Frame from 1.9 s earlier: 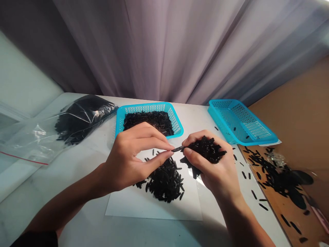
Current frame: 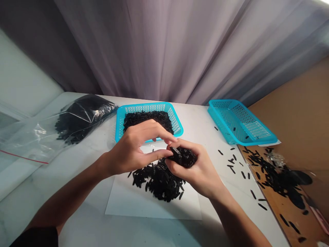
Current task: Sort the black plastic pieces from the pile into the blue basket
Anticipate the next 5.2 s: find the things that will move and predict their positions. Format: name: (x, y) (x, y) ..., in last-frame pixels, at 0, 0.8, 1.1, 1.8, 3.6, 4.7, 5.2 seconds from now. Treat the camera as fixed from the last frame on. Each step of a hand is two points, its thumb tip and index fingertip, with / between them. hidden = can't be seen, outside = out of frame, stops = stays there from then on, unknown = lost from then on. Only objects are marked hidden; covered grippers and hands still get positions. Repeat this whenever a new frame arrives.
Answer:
handful of black plastic pieces: (184, 157) (192, 154) (193, 155) (189, 155) hidden (190, 146) (193, 146)
left hand: (173, 152)/(177, 147) (171, 146)/(169, 145) (171, 149)/(168, 147) (165, 135)/(168, 122) (196, 156)/(196, 150) (187, 134)/(186, 136) (187, 135)/(187, 137)
right hand: (167, 162)/(169, 159) (172, 156)/(174, 154) (173, 156)/(176, 153) (170, 158)/(173, 156) unknown

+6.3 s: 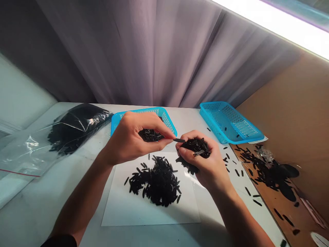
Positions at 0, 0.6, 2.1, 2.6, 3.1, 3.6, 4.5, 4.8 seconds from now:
small black plastic piece: hidden hidden hidden (182, 146) (185, 150) (186, 154) hidden hidden
left hand: (172, 138)/(174, 140) (172, 140)/(175, 143) (181, 148)/(182, 143) (180, 149)/(183, 146) (182, 151)/(180, 152) (182, 155)/(178, 152) (181, 149)/(181, 148) (178, 145)/(174, 146)
right hand: (176, 148)/(180, 146) (177, 148)/(181, 146) (173, 149)/(175, 146) (174, 150)/(176, 146) (175, 151)/(177, 147) (173, 151)/(177, 147) (171, 154)/(175, 151) (174, 150)/(178, 147)

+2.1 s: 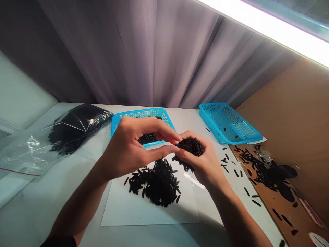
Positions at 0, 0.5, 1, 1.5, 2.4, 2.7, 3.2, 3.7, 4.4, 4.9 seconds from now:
handful of black plastic pieces: (189, 149) (190, 149) (190, 149) (191, 149) (189, 150) (191, 150) (199, 153) (205, 154) (208, 155) (196, 151)
small black plastic piece: hidden (181, 146) (184, 149) (184, 153) hidden hidden hidden hidden hidden hidden
small black plastic piece: hidden hidden hidden hidden hidden (174, 143) (179, 146) (179, 145) (183, 147) hidden
left hand: (180, 148)/(181, 142) (179, 148)/(182, 145) (181, 150)/(179, 151) (181, 155)/(177, 151) (180, 148)/(181, 147) (177, 145)/(173, 145) (180, 149)/(175, 147) (180, 146)/(176, 146) (180, 146)/(176, 149) (168, 131)/(172, 121)
right hand: (173, 149)/(175, 146) (174, 150)/(175, 146) (174, 151)/(176, 147) (173, 151)/(176, 147) (171, 154)/(175, 151) (174, 150)/(177, 147) (178, 150)/(183, 150) (184, 150)/(188, 150) (185, 149)/(189, 149) (176, 152)/(180, 150)

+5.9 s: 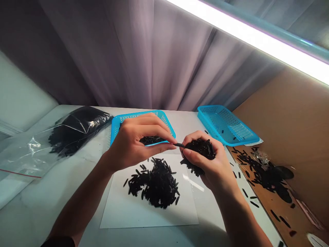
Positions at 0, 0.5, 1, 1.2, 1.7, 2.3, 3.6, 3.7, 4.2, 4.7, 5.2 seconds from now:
handful of black plastic pieces: (199, 152) (207, 156) (210, 158) (211, 158) (210, 158) (199, 154) (198, 149) (199, 149) (202, 151) (203, 151) (190, 151)
left hand: (177, 147)/(175, 145) (179, 142)/(178, 141) (182, 143)/(178, 142) (183, 144)/(178, 143) (185, 141)/(177, 143) (184, 155)/(196, 146) (182, 145)/(182, 140) (181, 144)/(181, 141) (180, 144)/(178, 141) (176, 135)/(173, 137) (174, 148)/(182, 153)
right hand: (180, 149)/(184, 148) (186, 151)/(189, 150) (188, 153)/(192, 152) (188, 153)/(192, 152) (188, 153)/(192, 152) (180, 153)/(183, 151) (181, 144)/(184, 143) (181, 144)/(184, 143) (183, 144)/(186, 144) (183, 145)/(186, 145) (174, 152)/(176, 149)

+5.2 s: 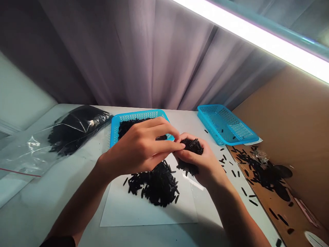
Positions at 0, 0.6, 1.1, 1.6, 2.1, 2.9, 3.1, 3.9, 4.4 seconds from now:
handful of black plastic pieces: (190, 150) (192, 150) (195, 150) (195, 149) (194, 148) (197, 146) (197, 146) (205, 148) (198, 146)
left hand: (174, 147)/(182, 152) (176, 143)/(174, 149) (176, 142)/(173, 149) (177, 142)/(175, 144) (181, 154)/(178, 145) (173, 138)/(178, 135) (176, 140)/(181, 137) (176, 138)/(180, 134) (163, 125)/(162, 113)
right hand: (174, 151)/(176, 147) (175, 147)/(177, 145) (176, 147)/(179, 144) (177, 145)/(181, 144) (179, 141)/(181, 141) (179, 141)/(182, 139) (179, 142)/(182, 140) (182, 142)/(187, 142) (179, 141)/(183, 140)

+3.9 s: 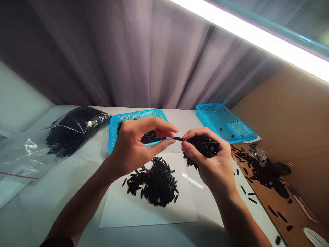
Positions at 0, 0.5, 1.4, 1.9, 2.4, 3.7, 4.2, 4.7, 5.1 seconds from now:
handful of black plastic pieces: (202, 148) (195, 146) (192, 146) (193, 144) (194, 147) (166, 150) (152, 156) (148, 166) (144, 174)
small black plastic piece: hidden hidden hidden hidden (177, 138) hidden hidden (177, 148) hidden
left hand: (173, 138)/(177, 134) (161, 125)/(159, 112) (180, 143)/(183, 145) (177, 139)/(179, 138) (176, 134)/(173, 132) (175, 135)/(175, 136) (222, 160)/(227, 160) (179, 145)/(177, 142) (137, 161)/(136, 154)
right hand: (179, 142)/(184, 141) (176, 141)/(181, 140) (183, 130)/(183, 135) (186, 128)/(188, 134) (181, 137)/(182, 137) (150, 152)/(155, 151) (149, 150)/(145, 147) unknown

